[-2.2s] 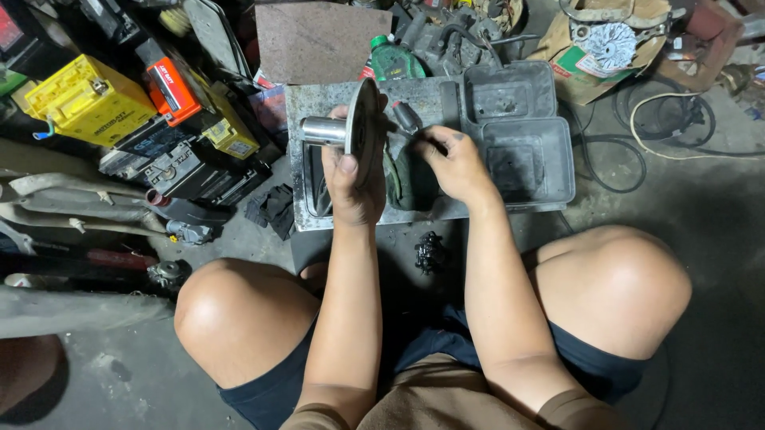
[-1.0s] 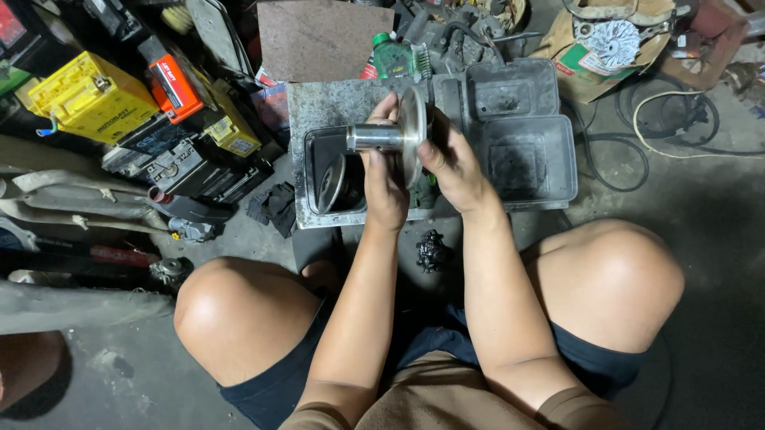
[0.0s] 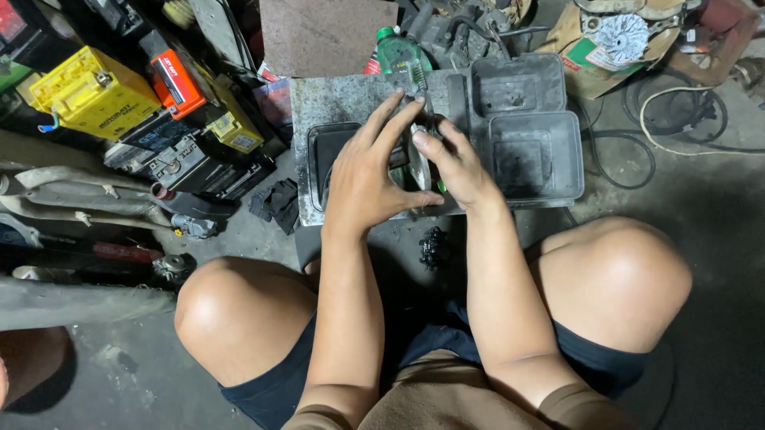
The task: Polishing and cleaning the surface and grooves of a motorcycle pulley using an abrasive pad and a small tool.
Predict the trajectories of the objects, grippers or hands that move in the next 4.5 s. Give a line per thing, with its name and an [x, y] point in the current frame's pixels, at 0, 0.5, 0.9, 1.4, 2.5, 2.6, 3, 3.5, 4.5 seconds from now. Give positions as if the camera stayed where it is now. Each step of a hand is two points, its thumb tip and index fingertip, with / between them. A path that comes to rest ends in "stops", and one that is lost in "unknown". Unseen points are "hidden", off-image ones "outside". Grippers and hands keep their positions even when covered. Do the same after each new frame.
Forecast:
metal pulley half with shaft: [417, 161] [405, 161] [375, 157] [375, 167] [338, 161] [334, 159] [341, 161] stops
small green-handled brush: [427, 117] [411, 125] [422, 128] [402, 146] [402, 162] [402, 171] [396, 191] [388, 159] [393, 159]
left hand: [440, 205]/[422, 101] [432, 198]/[411, 100] [418, 199]/[366, 96] [408, 213]/[364, 108] [383, 204]/[315, 101] [381, 196]/[310, 101] [390, 202]/[317, 102] [391, 213]/[321, 102] [381, 215]/[309, 99]
right hand: [397, 127]/[426, 116] [421, 135]/[417, 126] [436, 131]/[406, 133] [414, 146]/[418, 174] [406, 161]/[420, 178] [406, 172]/[422, 190] [404, 190]/[408, 204] [396, 158]/[402, 175] [400, 156]/[407, 173]

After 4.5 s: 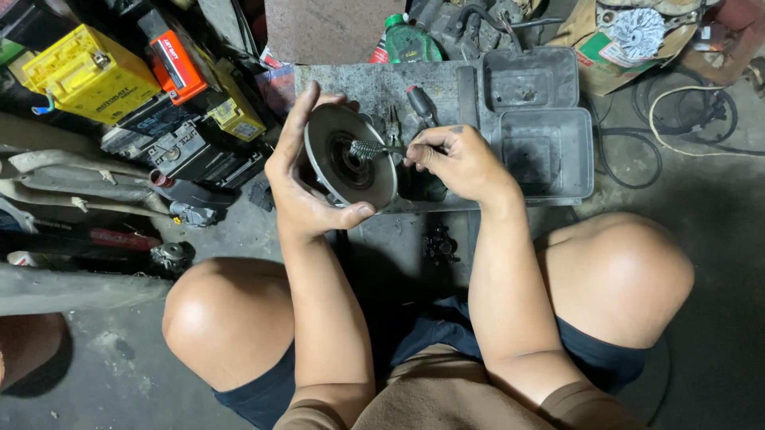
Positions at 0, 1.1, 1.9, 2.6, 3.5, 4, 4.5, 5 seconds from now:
metal pulley half with shaft: [349, 158] [341, 152] [350, 158] [371, 170] [336, 140] [334, 137] [337, 144] [339, 138]
small green-handled brush: [398, 150] [408, 152] [408, 144] [400, 157] [407, 149] [395, 174] [385, 194] [385, 201]
left hand: [387, 211]/[314, 86] [375, 193]/[304, 87] [384, 200]/[323, 90] [399, 216]/[362, 97] [388, 163]/[299, 78] [377, 166]/[276, 80] [368, 179]/[283, 79] [374, 165]/[285, 77]
right hand: [405, 148]/[412, 166] [421, 158]/[426, 172] [413, 152]/[413, 159] [412, 159]/[411, 165] [420, 150]/[422, 170] [400, 173]/[395, 169] [372, 170]/[377, 165] [436, 163]/[456, 143]

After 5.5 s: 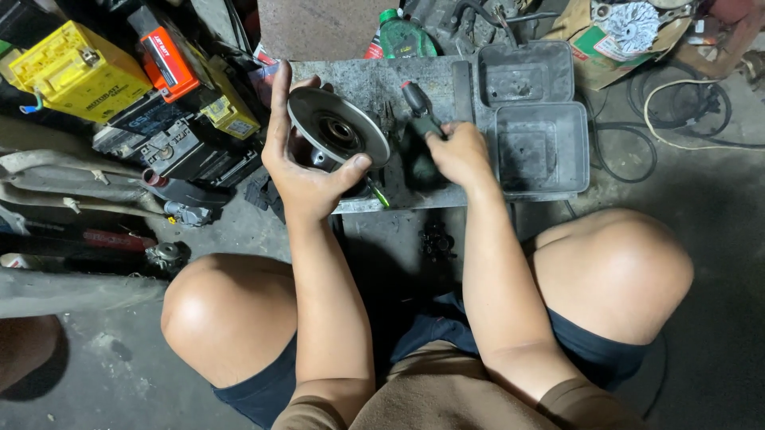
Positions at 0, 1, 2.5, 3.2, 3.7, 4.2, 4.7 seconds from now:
metal pulley half with shaft: [337, 130] [371, 149] [363, 148] [377, 165] [374, 156] [352, 123] [374, 109]
dark green cleaning cloth: [421, 153] [446, 117] [424, 150] [426, 159] [432, 160] [436, 164] [451, 117]
left hand: [372, 155]/[286, 71] [393, 186]/[340, 76] [396, 190]/[342, 80] [405, 219]/[387, 107] [402, 195]/[358, 86] [384, 145]/[317, 68] [309, 111]/[330, 77]
right hand: [434, 138]/[445, 133] [452, 105]/[461, 69] [402, 152]/[391, 135] [396, 171]/[392, 148] [411, 158]/[404, 142] [405, 190]/[406, 145] [417, 111]/[421, 83]

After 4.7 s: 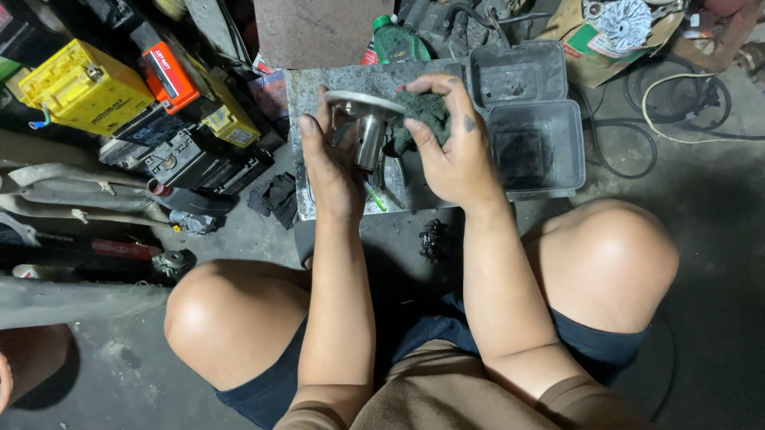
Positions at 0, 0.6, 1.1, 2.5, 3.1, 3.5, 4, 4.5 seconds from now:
metal pulley half with shaft: [367, 113] [384, 169] [385, 155] [385, 149] [383, 185] [401, 155] [404, 144] [369, 137]
dark green cleaning cloth: [421, 119] [439, 150] [427, 130] [430, 133] [415, 161] [420, 112] [463, 99] [452, 118]
left hand: [302, 117]/[324, 84] [325, 154]/[381, 111] [358, 155]/[384, 108] [329, 172]/[379, 100] [375, 206]/[385, 125] [420, 200]/[381, 93] [433, 195]/[379, 77] [410, 168]/[345, 86]
right hand: [408, 114]/[410, 87] [426, 150]/[421, 111] [411, 139]/[409, 100] [420, 124]/[410, 97] [399, 170]/[389, 148] [422, 130]/[409, 95] [473, 107]/[488, 70] [474, 128]/[486, 104]

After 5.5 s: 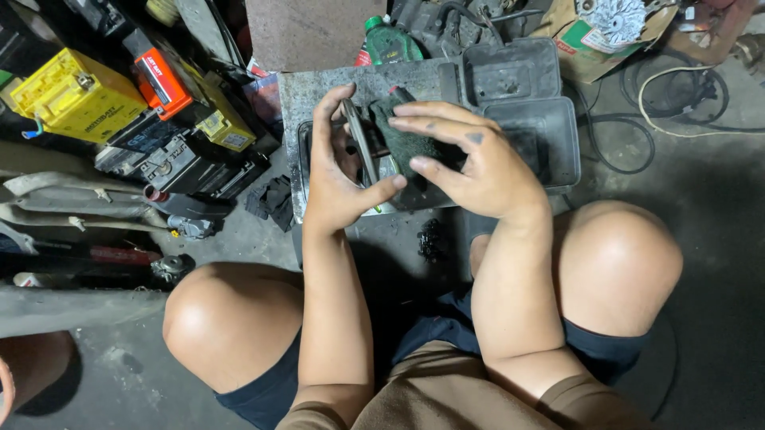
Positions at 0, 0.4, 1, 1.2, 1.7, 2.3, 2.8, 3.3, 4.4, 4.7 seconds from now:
metal pulley half with shaft: [361, 143] [380, 148] [382, 133] [387, 135] [401, 137] [400, 134] [393, 141] [380, 135] [364, 137] [363, 140]
dark green cleaning cloth: [412, 143] [420, 137] [432, 143] [433, 136] [446, 146] [441, 129] [436, 132] [426, 139] [425, 150] [433, 148]
left hand: [399, 183]/[348, 90] [428, 204]/[378, 92] [416, 165]/[374, 79] [429, 178]/[382, 79] [449, 182]/[402, 75] [445, 171]/[395, 64] [435, 183]/[392, 75] [422, 173]/[372, 77] [407, 172]/[358, 81] [396, 176]/[351, 83]
right hand: [417, 165]/[394, 125] [400, 142]/[397, 111] [408, 162]/[413, 123] [406, 153]/[413, 115] [430, 116]/[422, 106] [428, 114]/[427, 90] [413, 142]/[412, 105] [411, 151]/[401, 119] [402, 142]/[397, 126] [424, 129]/[416, 116]

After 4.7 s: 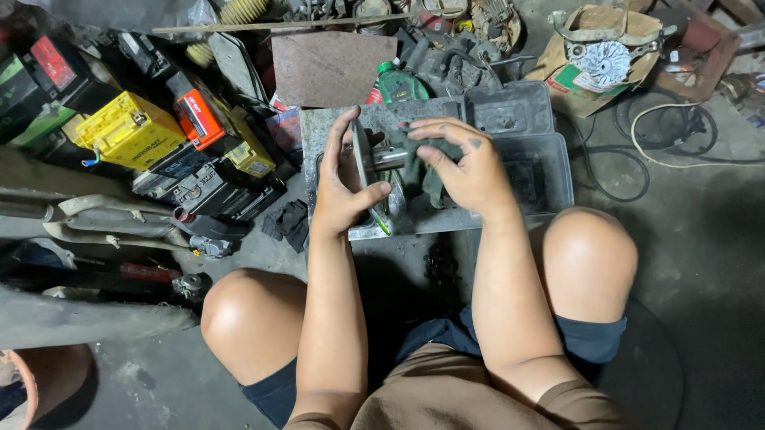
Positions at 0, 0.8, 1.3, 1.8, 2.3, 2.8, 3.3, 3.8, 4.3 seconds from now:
metal pulley half with shaft: [365, 159] [359, 156] [357, 157] [357, 155] [347, 154] [354, 156] [353, 160] [363, 160] [353, 152]
dark green cleaning cloth: [424, 165] [418, 169] [423, 161] [420, 168] [437, 164] [408, 163] [409, 183] stops
left hand: [393, 190]/[355, 112] [389, 192]/[342, 109] [377, 183]/[342, 110] [383, 185]/[344, 112] [369, 180]/[329, 109] [374, 187]/[340, 108] [362, 178]/[353, 113] [395, 196]/[357, 108] [379, 180]/[335, 105]
right hand: [416, 148]/[410, 138] [409, 145]/[403, 133] [404, 164]/[404, 135] [416, 169]/[419, 153] [439, 130]/[454, 142] [421, 154]/[418, 133] [414, 167]/[408, 150] [412, 157]/[413, 136] [415, 146]/[414, 135]

